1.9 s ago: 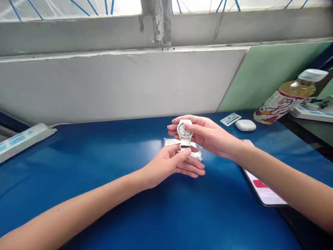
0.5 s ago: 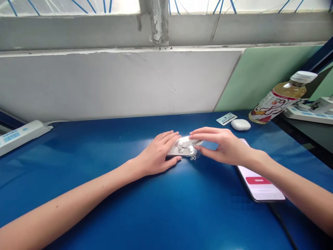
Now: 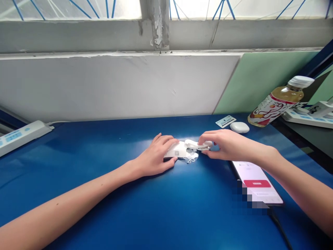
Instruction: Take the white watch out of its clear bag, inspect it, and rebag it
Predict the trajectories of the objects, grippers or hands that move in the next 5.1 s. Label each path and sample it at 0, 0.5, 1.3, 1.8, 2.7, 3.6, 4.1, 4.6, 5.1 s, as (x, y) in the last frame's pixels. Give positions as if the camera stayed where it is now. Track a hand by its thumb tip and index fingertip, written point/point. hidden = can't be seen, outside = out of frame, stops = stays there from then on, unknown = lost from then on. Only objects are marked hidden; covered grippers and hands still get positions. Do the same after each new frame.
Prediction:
left hand: (174, 158)/(181, 144) (176, 158)/(182, 145) (177, 159)/(182, 145) (177, 157)/(182, 144) (177, 155)/(183, 144) (178, 159)/(181, 144) (176, 157)/(183, 145) (177, 158)/(183, 145) (179, 168)/(190, 154)
right hand: (206, 152)/(202, 149) (200, 153)/(188, 150) (201, 143)/(195, 142) (199, 158)/(181, 146) (197, 166)/(186, 145) (195, 156)/(189, 143) (196, 157)/(194, 157) (195, 158)/(189, 153) (199, 152)/(199, 159)

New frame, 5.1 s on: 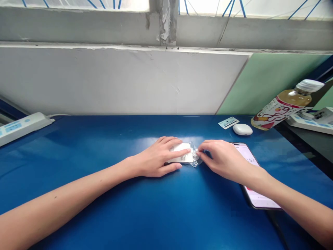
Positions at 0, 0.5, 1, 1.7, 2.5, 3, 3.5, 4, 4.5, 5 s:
white wristwatch: hidden hidden hidden hidden hidden hidden hidden (191, 143) (189, 151) (187, 150)
clear plastic bag with white label: (184, 153) (182, 155) (183, 155) (184, 154) (183, 155) (180, 152) (184, 150) (188, 145) (192, 156) (189, 155)
left hand: (180, 167)/(192, 153) (179, 163)/(186, 152) (179, 162)/(187, 149) (178, 162)/(186, 152) (178, 162)/(185, 154) (180, 164)/(182, 143) (176, 155)/(183, 145) (173, 152)/(178, 132) (180, 172)/(184, 139) (183, 175)/(182, 138)
right hand: (200, 152)/(200, 159) (198, 164)/(191, 163) (200, 163)/(190, 161) (202, 159)/(191, 159) (189, 195)/(187, 149) (187, 187)/(185, 148) (197, 162)/(187, 147) (206, 139)/(198, 139) (194, 137)/(191, 136) (202, 173)/(194, 136)

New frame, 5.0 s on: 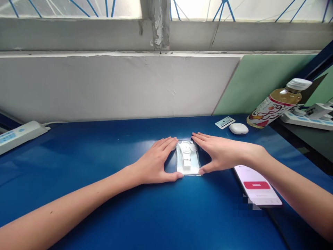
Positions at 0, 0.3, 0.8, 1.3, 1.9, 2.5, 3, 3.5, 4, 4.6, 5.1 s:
clear plastic bag with white label: (188, 158) (187, 155) (187, 155) (186, 154) (184, 154) (183, 151) (183, 149) (184, 146) (184, 151) stops
left hand: (182, 178)/(180, 141) (182, 174)/(179, 141) (181, 175)/(180, 140) (178, 171)/(179, 139) (167, 148)/(176, 141) (179, 164)/(173, 139) (177, 157)/(175, 143) (173, 158)/(173, 129) (176, 163)/(174, 140) (176, 164)/(176, 143) (176, 166)/(175, 143)
right hand: (202, 175)/(192, 138) (201, 176)/(192, 137) (198, 175)/(192, 135) (197, 172)/(193, 137) (196, 156)/(189, 139) (198, 163)/(190, 137) (199, 158)/(188, 143) (200, 143)/(189, 135) (198, 166)/(194, 136) (193, 163)/(192, 140) (197, 151)/(191, 143)

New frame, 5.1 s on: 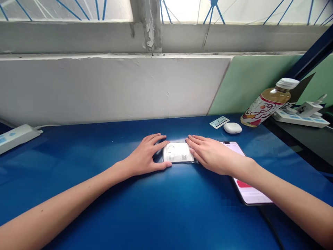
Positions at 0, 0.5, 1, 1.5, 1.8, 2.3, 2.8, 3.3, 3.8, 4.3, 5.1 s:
clear plastic bag with white label: (178, 153) (179, 153) (179, 154) (175, 153) (172, 154) (172, 155) (172, 155) (173, 154) (176, 155) (173, 154) (175, 157)
right hand: (191, 152)/(186, 144) (194, 153)/(185, 144) (198, 151)/(186, 143) (194, 159)/(195, 163) (191, 159)/(191, 158) (190, 158)/(191, 159) (189, 159)/(193, 160) (191, 156)/(196, 157) (195, 158)/(199, 156) (191, 161)/(196, 157) (191, 160)/(198, 158)

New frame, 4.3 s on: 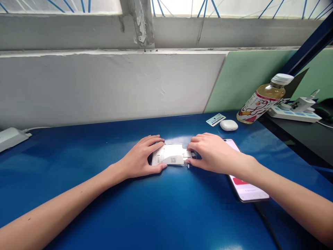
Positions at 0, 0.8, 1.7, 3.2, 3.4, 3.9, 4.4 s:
white wristwatch: hidden (190, 155) (188, 152) (187, 126) (187, 139) (178, 131) (175, 132)
clear plastic bag with white label: (170, 154) (171, 157) (170, 155) (185, 154) stops
left hand: (166, 167)/(167, 146) (167, 170)/(168, 148) (167, 167)/(168, 147) (165, 161)/(167, 135) (168, 157)/(175, 141) (187, 147)/(198, 159) (187, 143)/(197, 154)
right hand: (188, 160)/(192, 156) (188, 160)/(194, 158) (192, 157)/(191, 154) (197, 127)/(193, 124) (179, 145)/(180, 137) (165, 122)/(166, 134) (175, 111)/(159, 122)

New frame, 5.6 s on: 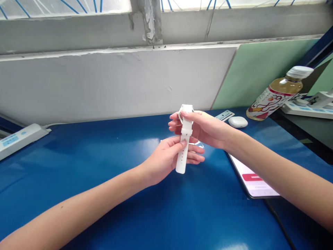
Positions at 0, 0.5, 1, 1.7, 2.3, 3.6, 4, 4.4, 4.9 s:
white wristwatch: (186, 127) (196, 112) (178, 132) (181, 129) (185, 129) (190, 147) (193, 145) (200, 142) (195, 146)
clear plastic bag with white label: (196, 147) (196, 147) (196, 147) (196, 147) (196, 147) (196, 147) (185, 151) (184, 149) (182, 149)
left hand: (191, 140)/(199, 143) (210, 165)/(208, 147) (173, 119)/(192, 133) (198, 141)/(198, 153) (196, 140)/(198, 150) (185, 152)/(189, 147) (185, 162)/(186, 139) (185, 159)/(185, 138) (185, 159)/(184, 142)
right hand: (179, 111)/(174, 119) (203, 94)/(182, 100) (173, 126)/(181, 121) (173, 121)/(169, 125) (182, 105)/(168, 113) (205, 156)/(191, 152) (208, 150)/(197, 148) (213, 148)/(202, 143) (205, 151)/(195, 148)

